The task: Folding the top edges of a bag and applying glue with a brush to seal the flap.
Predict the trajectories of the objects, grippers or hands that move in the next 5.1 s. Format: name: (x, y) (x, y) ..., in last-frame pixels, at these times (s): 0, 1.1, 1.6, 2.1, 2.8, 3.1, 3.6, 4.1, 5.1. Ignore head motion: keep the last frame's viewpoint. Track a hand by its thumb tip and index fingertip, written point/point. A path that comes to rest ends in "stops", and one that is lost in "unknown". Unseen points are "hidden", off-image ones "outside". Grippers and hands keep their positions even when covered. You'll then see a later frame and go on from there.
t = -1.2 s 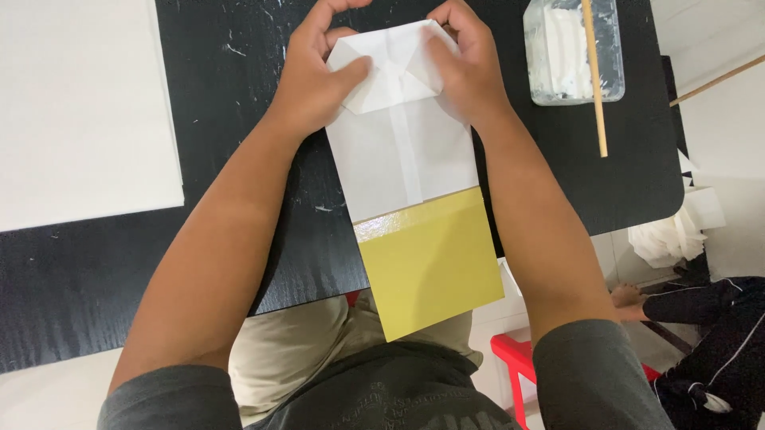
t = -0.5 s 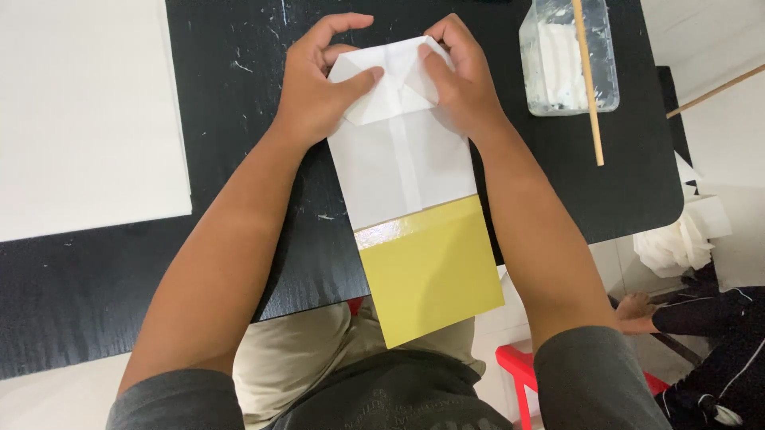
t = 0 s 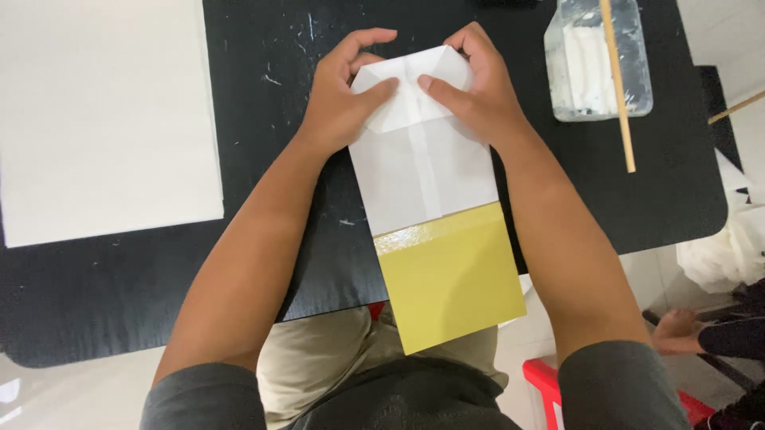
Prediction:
white paper bag: (422, 146) (423, 138) (422, 149) (438, 51) (373, 45) (349, 54) (454, 28) hidden hidden
yellow cardboard template: (448, 275) (441, 271) (435, 286) (285, 129) (137, 63) (122, 76) (138, 75) (138, 69) (136, 65)
left hand: (393, 81)/(394, 37) (396, 127)/(397, 40) (394, 84)/(397, 75) (371, 122)/(373, 91) (240, 74)/(227, 51) (209, 82)/(201, 70) (32, 98)/(43, 50) (132, 92)/(138, 78) (144, 80)/(154, 64)
right hand: (423, 77)/(445, 62) (438, 105)/(441, 46) (431, 80)/(442, 64) (537, 11)/(542, 3) (468, 34)/(467, 48) (441, 51)/(447, 73) (535, 6)/(534, 9) outside outside

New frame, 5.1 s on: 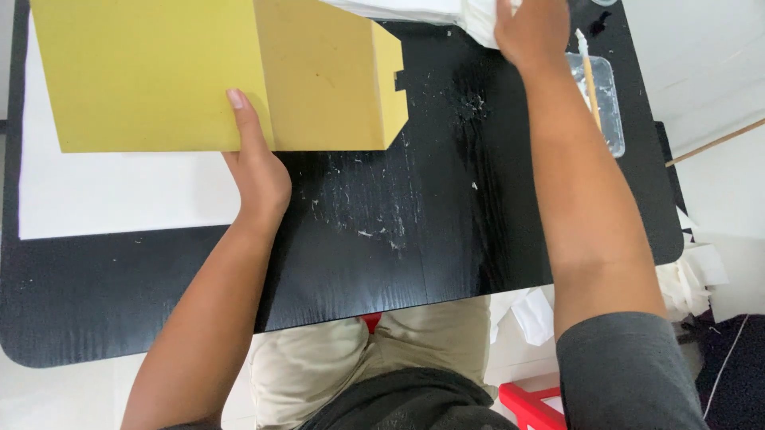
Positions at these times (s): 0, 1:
yellow cardboard template: (215, 74) (237, 83)
left hand: (232, 87)/(220, 74) (259, 102)/(234, 94)

